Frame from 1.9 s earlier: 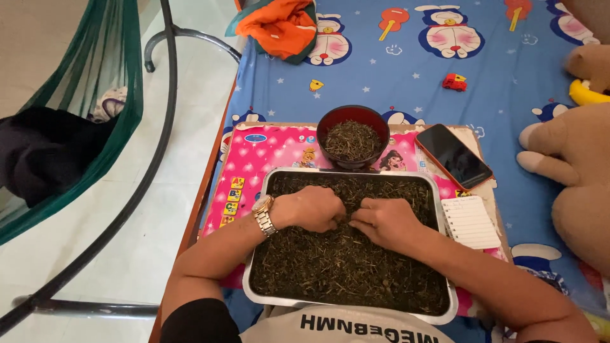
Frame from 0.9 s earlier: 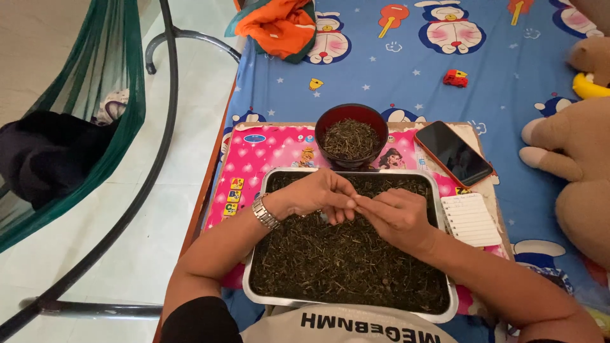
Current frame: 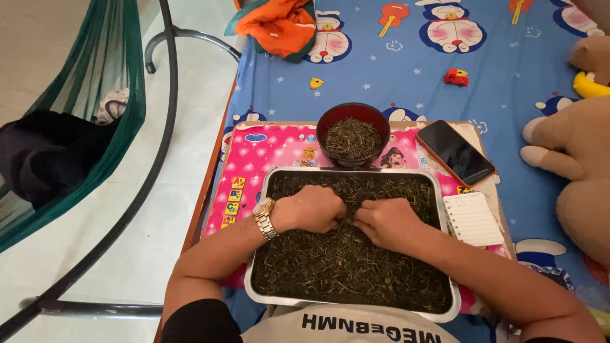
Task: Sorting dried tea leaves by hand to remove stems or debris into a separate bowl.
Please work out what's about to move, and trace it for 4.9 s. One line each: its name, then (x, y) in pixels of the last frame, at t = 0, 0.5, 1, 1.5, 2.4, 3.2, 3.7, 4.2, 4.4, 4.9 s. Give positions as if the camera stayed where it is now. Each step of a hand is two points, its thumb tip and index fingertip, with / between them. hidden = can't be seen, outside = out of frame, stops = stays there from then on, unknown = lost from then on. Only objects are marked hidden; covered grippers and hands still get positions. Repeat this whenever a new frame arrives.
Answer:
left hand: (335, 225)/(332, 219) (338, 224)/(333, 223) (335, 226)/(328, 223) (336, 227)/(331, 226) (340, 186)/(339, 187) (337, 224)/(329, 224) (340, 221)/(334, 220) (356, 212)/(355, 211) (355, 210)/(354, 211) (356, 163)/(352, 149)
right hand: (358, 222)/(361, 221) (347, 234)/(353, 224) (353, 223)/(359, 226) (352, 216)/(353, 216) (355, 219)/(361, 220) (354, 223)/(359, 224) (358, 210)/(354, 208) (361, 208)/(358, 186) (362, 210)/(357, 188) (352, 219)/(355, 204)

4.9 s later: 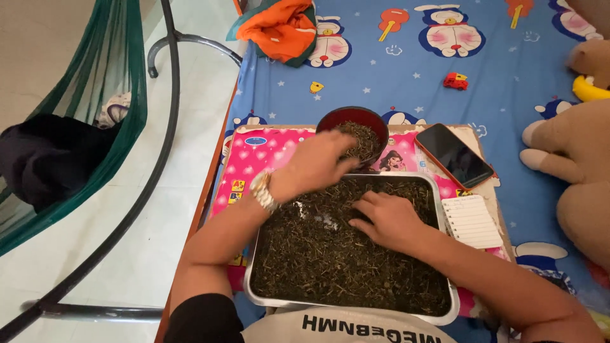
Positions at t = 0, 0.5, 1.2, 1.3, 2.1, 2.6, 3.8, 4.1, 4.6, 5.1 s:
small dried tea sprig: hidden hidden (350, 205) (348, 207) (349, 208) (362, 201) (368, 199) (365, 204) (353, 156) hidden
left hand: (356, 165)/(352, 151) (316, 243)/(316, 220) (341, 213)/(338, 212) (339, 211)/(336, 206) (345, 213)/(340, 211) (363, 200)/(357, 199) (364, 204)/(361, 202) (360, 204)/(359, 203) (349, 156)/(351, 161) (333, 215)/(331, 208)
right hand: (352, 221)/(355, 206) (351, 224)/(355, 225) (355, 207)/(354, 207) (354, 210)/(353, 207) (353, 214)/(353, 212) (361, 200)/(354, 206) (375, 194)/(373, 201) (368, 202)/(366, 208) (363, 200)/(362, 194) (359, 218)/(359, 216)

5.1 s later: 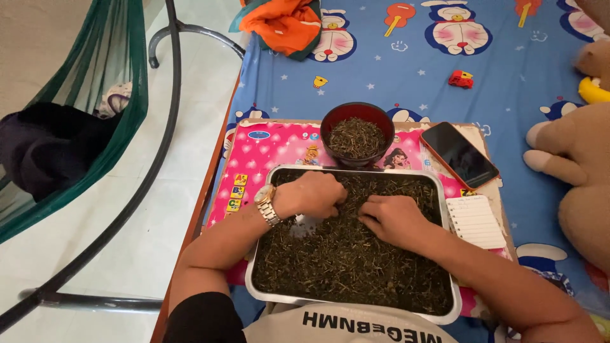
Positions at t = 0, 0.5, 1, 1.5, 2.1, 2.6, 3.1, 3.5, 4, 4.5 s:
small dried tea stem: hidden hidden hidden (352, 217) (354, 209) (352, 194) hidden hidden hidden hidden
small dried tea stem: hidden hidden hidden hidden hidden hidden hidden hidden (348, 209) (353, 144)
left hand: (337, 212)/(334, 205) (347, 218)/(341, 215) (345, 218)/(341, 215) (341, 225)/(339, 219) (349, 212)/(349, 212) (351, 192)/(349, 193) (353, 174)/(351, 176) (333, 229)/(329, 220) (336, 215)/(340, 211) (345, 148)/(355, 148)
right hand: (362, 215)/(362, 214) (363, 203)/(358, 195) (362, 199)/(358, 194) (360, 223)/(362, 217) (357, 213)/(357, 210) (354, 219)/(356, 212) (356, 220)/(358, 215) (353, 229)/(355, 225) (356, 217)/(355, 210) (354, 227)/(356, 220)

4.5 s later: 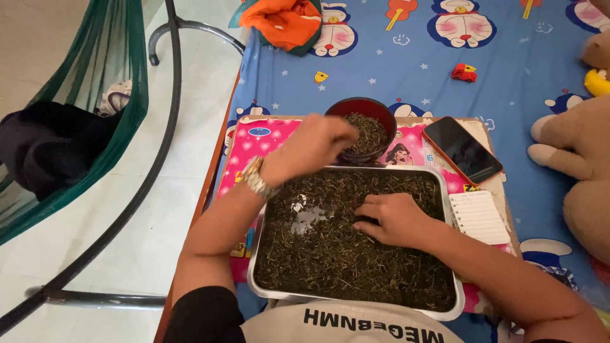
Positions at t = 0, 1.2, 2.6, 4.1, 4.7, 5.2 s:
left hand: (346, 143)/(357, 143) (335, 217)/(326, 218) (343, 214)/(340, 213) (327, 207)/(326, 208) (307, 239)/(305, 227) (346, 186)/(350, 186)
right hand: (356, 223)/(358, 216) (357, 217)/(359, 209) (354, 233)/(360, 219) (369, 213)/(367, 208) (382, 244)/(376, 220) (368, 225)/(381, 216)

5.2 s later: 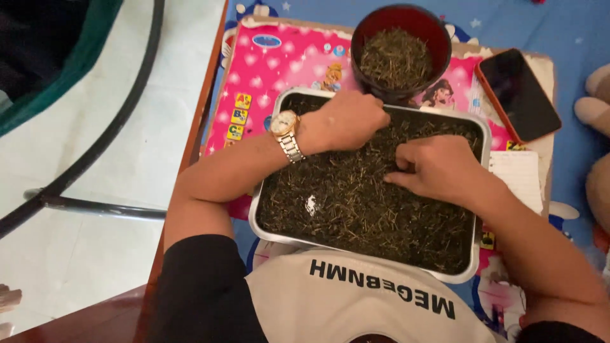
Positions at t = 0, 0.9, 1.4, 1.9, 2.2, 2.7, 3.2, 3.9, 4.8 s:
left hand: (370, 125)/(374, 126) (399, 68)/(398, 74) (363, 113)/(364, 120) (354, 117)/(357, 119) (365, 133)/(365, 133) (385, 122)/(384, 117) (383, 96)/(382, 99) (367, 136)/(365, 130) (394, 140)/(398, 140)
right hand: (389, 175)/(406, 167) (391, 150)/(387, 144) (394, 144)/(402, 145) (396, 142)/(396, 133) (397, 143)/(398, 134) (396, 143)/(394, 134) (398, 139)/(400, 130) (396, 142)/(402, 143) (399, 137)/(402, 135)

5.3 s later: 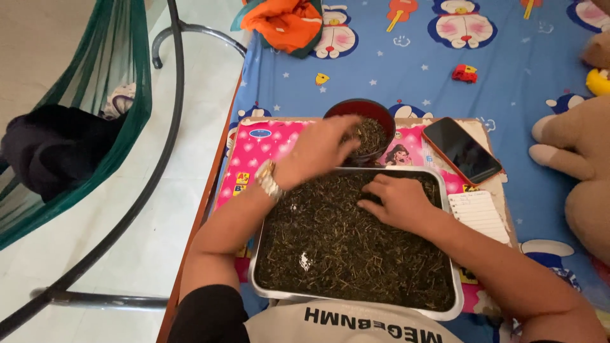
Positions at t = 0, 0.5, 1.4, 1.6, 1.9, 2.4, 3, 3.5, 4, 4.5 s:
small dried tea stem: hidden hidden (362, 199) (357, 168) hidden hidden hidden hidden hidden hidden
left hand: (356, 147)/(362, 132) (357, 201)/(347, 180) (359, 202)/(366, 204) (354, 169)/(357, 171) (358, 145)/(359, 136) (346, 205)/(342, 201) (345, 194)/(344, 192) (355, 147)/(356, 146) (346, 201)/(346, 197) (349, 181)/(348, 182)
right hand: (361, 203)/(365, 193) (365, 205)/(368, 201) (363, 197)/(366, 195) (367, 190)/(370, 181) (360, 199)/(365, 189) (362, 202)/(365, 202) (362, 204)/(368, 203) (362, 206)/(365, 203) (365, 202)/(368, 203) (359, 208)/(362, 202)

